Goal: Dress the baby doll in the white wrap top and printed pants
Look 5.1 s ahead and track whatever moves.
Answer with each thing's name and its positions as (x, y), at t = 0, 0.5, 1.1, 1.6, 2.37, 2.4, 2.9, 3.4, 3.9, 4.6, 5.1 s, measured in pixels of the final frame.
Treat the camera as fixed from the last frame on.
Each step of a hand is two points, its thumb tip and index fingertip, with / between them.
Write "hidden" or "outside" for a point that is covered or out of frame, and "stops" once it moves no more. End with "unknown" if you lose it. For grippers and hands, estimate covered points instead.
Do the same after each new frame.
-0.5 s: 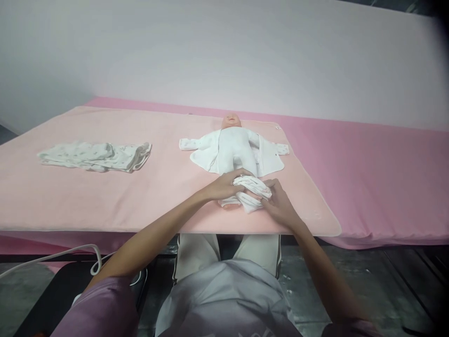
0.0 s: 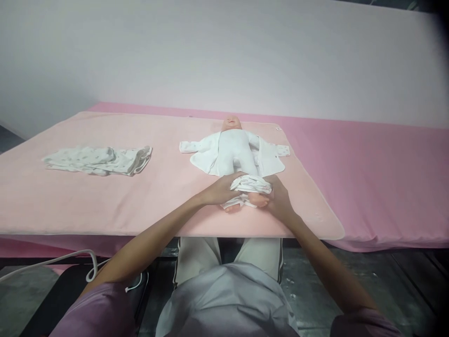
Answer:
white printed baby pants: (249, 189) (248, 188) (243, 198) (243, 188) (238, 182) (238, 181) (239, 179) (240, 175) (240, 172) (235, 170) (233, 170)
left hand: (243, 193)/(254, 180) (248, 192)/(242, 181) (236, 194)/(234, 190) (229, 169)/(219, 175) (223, 162)/(216, 163) (226, 162)/(218, 163) (235, 149)/(227, 153) (226, 142)/(219, 152) (228, 134)/(222, 143) (223, 134)/(227, 144) (226, 130)/(221, 138)
right hand: (256, 196)/(258, 186) (252, 166)/(254, 181) (242, 199)/(249, 195) (250, 170)/(259, 176) (245, 155)/(253, 162) (244, 154)/(252, 160) (241, 153)/(249, 156) (246, 144)/(248, 152) (242, 137)/(249, 146) (246, 136)/(249, 144) (240, 132)/(247, 139)

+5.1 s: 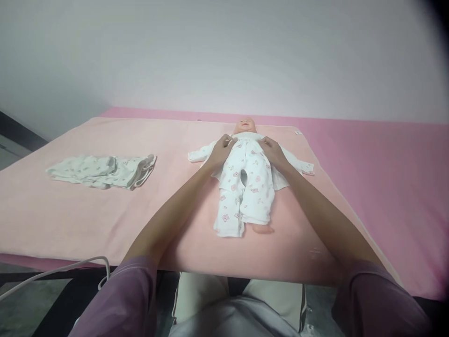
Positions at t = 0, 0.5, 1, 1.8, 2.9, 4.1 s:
left hand: (238, 137)/(231, 145) (237, 135)/(233, 141) (220, 230)/(218, 217) (228, 233)/(224, 226) (265, 234)/(257, 231) (246, 243)/(261, 226)
right hand: (255, 139)/(263, 146) (259, 137)/(263, 141) (242, 245)/(241, 236) (248, 230)/(247, 225) (269, 222)/(271, 222) (278, 238)/(266, 228)

